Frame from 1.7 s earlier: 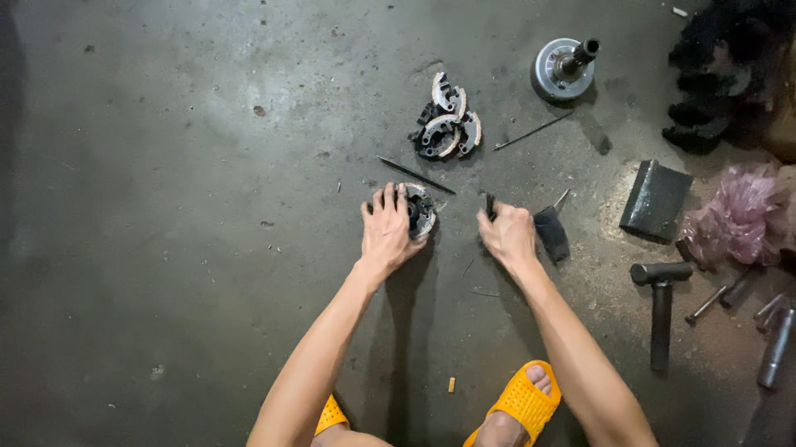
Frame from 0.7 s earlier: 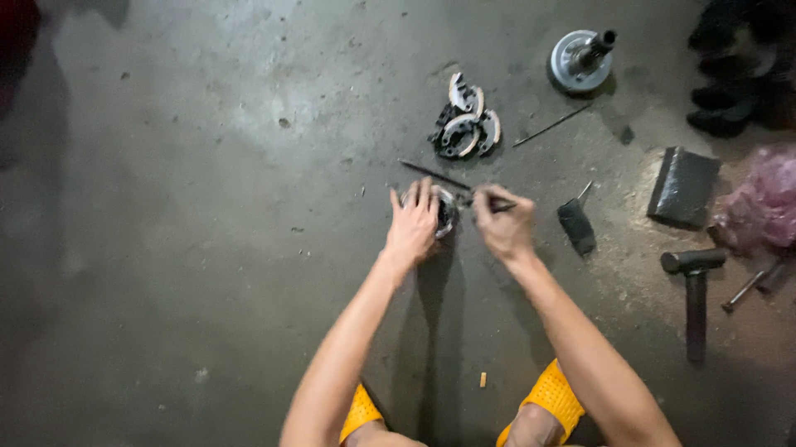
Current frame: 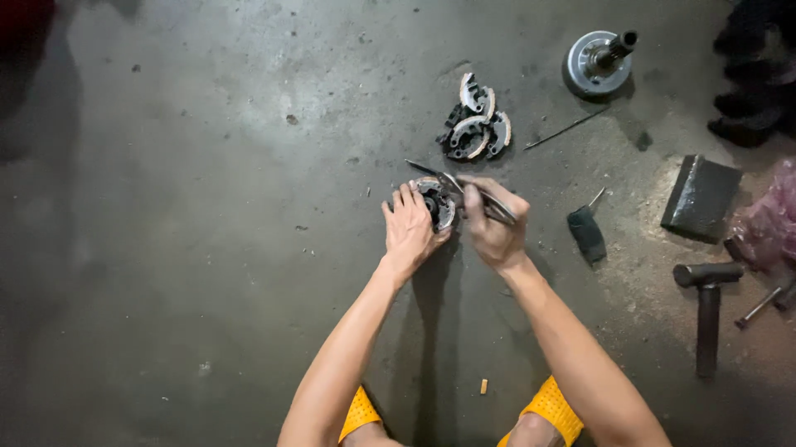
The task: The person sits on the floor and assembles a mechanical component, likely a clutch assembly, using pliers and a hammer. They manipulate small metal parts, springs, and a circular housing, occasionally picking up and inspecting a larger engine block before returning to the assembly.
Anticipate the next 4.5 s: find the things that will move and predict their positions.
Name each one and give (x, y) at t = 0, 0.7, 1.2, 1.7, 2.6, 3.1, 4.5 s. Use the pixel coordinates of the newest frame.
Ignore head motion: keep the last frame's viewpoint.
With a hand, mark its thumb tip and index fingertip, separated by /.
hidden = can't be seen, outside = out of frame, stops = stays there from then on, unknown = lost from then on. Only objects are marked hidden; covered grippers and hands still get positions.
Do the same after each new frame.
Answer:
round clutch assembly with pale shoes: (432, 207) (447, 214) (482, 200) (519, 27) stops
dark curved-handle pliers: (478, 197) (492, 208) (519, 182) stops
dark round clutch assembly: hidden hidden outside outside outside outside (399, 187)
left hand: (449, 233)/(411, 187) (452, 243)/(429, 194) (482, 239)/(479, 158) (365, 77)/(375, 30) (365, 83)/(381, 31) (356, 85)/(377, 35) (347, 194)/(348, 184)
right hand: (467, 183)/(456, 187) (481, 202)/(481, 207) (486, 219)/(488, 219) (494, 44)/(490, 52) outside outside (545, 170)/(548, 149)

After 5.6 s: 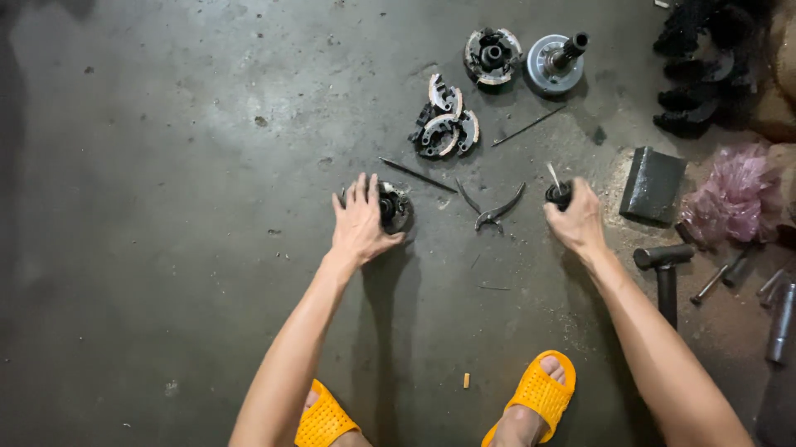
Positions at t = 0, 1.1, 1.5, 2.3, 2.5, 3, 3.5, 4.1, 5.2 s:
stubby black-handled screwdriver: (558, 194) (443, 212) (430, 210) (439, 215) (445, 212) (446, 215) (421, 209) stops
dark round clutch assembly: (387, 209) (414, 222) (424, 233) (423, 227) (421, 226) (412, 228) (398, 217) (402, 219) (405, 229)
left hand: (400, 240)/(373, 176) (418, 249)/(391, 223) (415, 220)/(406, 207) (407, 209)/(406, 198) (406, 212)/(408, 209) (394, 265)/(417, 204) (408, 246)/(373, 209) (411, 249)/(378, 212) (388, 211)/(390, 209)
right hand: (548, 205)/(561, 194) (432, 216)/(423, 205) (442, 216)/(436, 212) (425, 216)/(428, 212) (438, 215)/(438, 211) (441, 221)/(439, 210) (414, 210)/(412, 201) (418, 213)/(411, 201) (407, 217)/(410, 213)

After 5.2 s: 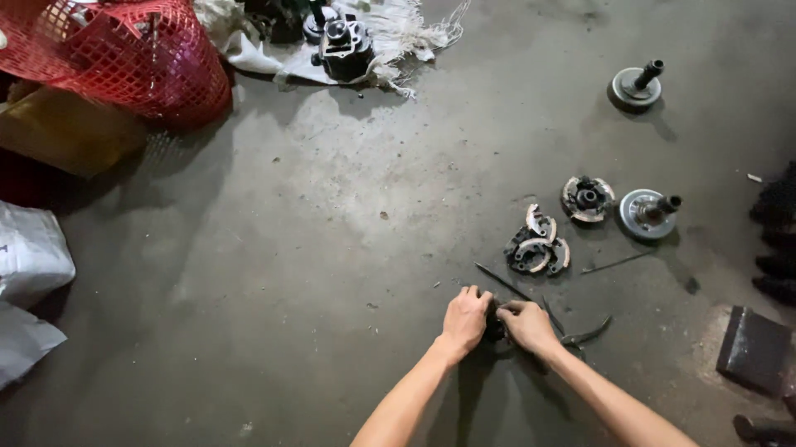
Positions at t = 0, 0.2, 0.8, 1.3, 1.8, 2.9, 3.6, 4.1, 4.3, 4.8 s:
stubby black-handled screwdriver: (512, 314) (517, 314) (525, 317) (534, 300) (530, 303) (545, 306) hidden hidden hidden hidden
dark round clutch assembly: (495, 325) (497, 323) (497, 336) (490, 314) (498, 311) (502, 323) (587, 410) (587, 410) (587, 410) hidden
left hand: (483, 304)/(485, 302) (482, 302)/(483, 302) (483, 334)/(498, 306) (488, 336)/(460, 304) (487, 343)/(467, 300) (478, 307)/(483, 304) (454, 329)/(445, 311) unknown
right hand: (498, 314)/(499, 311) (506, 313)/(507, 312) (515, 312)/(514, 310) (517, 307)/(518, 296) (507, 305)/(507, 298) (520, 313)/(519, 313) (607, 329)/(602, 306) unknown

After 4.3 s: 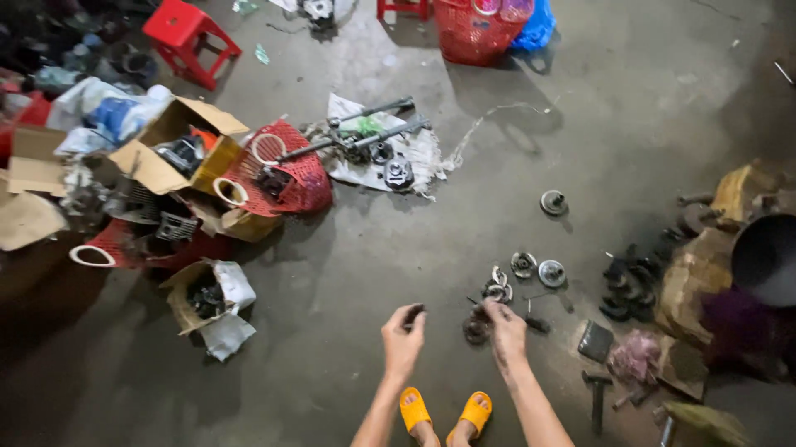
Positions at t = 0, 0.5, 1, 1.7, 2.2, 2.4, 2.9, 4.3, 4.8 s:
steel crankshaft with connecting rod: hidden hidden hidden outside outside outside outside outside (337, 13)
left hand: (422, 317)/(422, 306) (482, 300)/(484, 287) (414, 188)/(417, 185) (441, 53)/(437, 51) (403, 11)/(401, 12) outside/(353, 1) outside (293, 24)/(295, 24) (307, 42)/(312, 32)
right hand: (491, 304)/(482, 304) (562, 295)/(553, 287) (532, 167)/(534, 156) (530, 44)/(525, 45) outside outside outside (339, 17)/(345, 22) (353, 40)/(360, 39)

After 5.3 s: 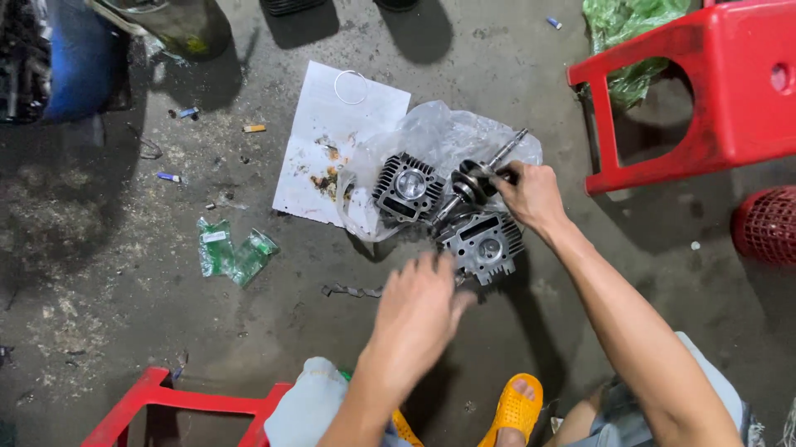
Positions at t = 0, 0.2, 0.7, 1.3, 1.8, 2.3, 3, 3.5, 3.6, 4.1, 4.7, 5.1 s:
steel crankshaft with connecting rod: (475, 183) (484, 183) hidden (498, 444) (423, 401) outside (465, 388) outside outside (504, 370) (465, 353) (438, 374)
left hand: (465, 298)/(443, 263) (444, 265)/(423, 238) (414, 206)/(514, 161) (469, 236)/(466, 195) (427, 177)/(492, 218) (467, 194)/(503, 256) (498, 266)/(512, 288) (470, 206)/(524, 255) (466, 201)/(524, 249) (451, 206)/(507, 222) (483, 248)/(472, 276) (489, 270)/(460, 295)
right hand: (499, 182)/(505, 177) (514, 170)/(514, 165) (647, 226)/(632, 192) (593, 246)/(575, 213) (517, 290)/(524, 256) (480, 332)/(488, 303) (560, 377)/(574, 342) (489, 224)/(512, 233) (485, 226)/(511, 233) (523, 189)/(524, 215) (480, 203)/(476, 191) (486, 208)/(482, 196)

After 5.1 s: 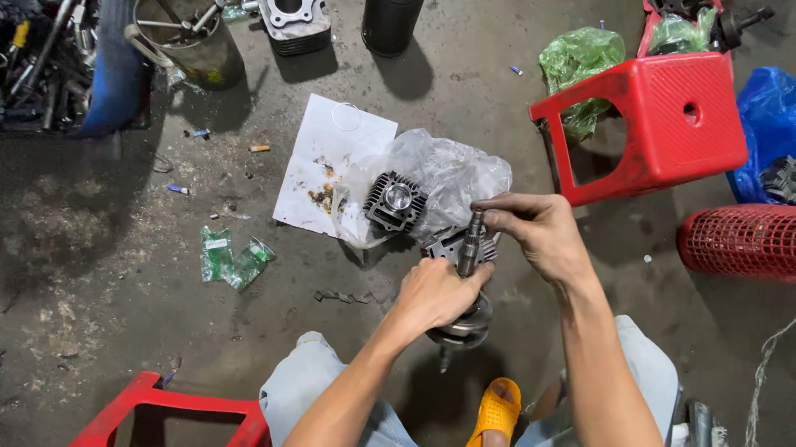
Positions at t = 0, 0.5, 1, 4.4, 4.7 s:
steel crankshaft with connecting rod: (459, 313) (458, 305) (463, 246) hidden hidden
left hand: (487, 271)/(462, 298) (490, 269)/(465, 290) (437, 185)/(465, 211) outside outside
right hand: (483, 219)/(480, 208) (511, 195)/(489, 196) (499, 229)/(513, 227) outside outside

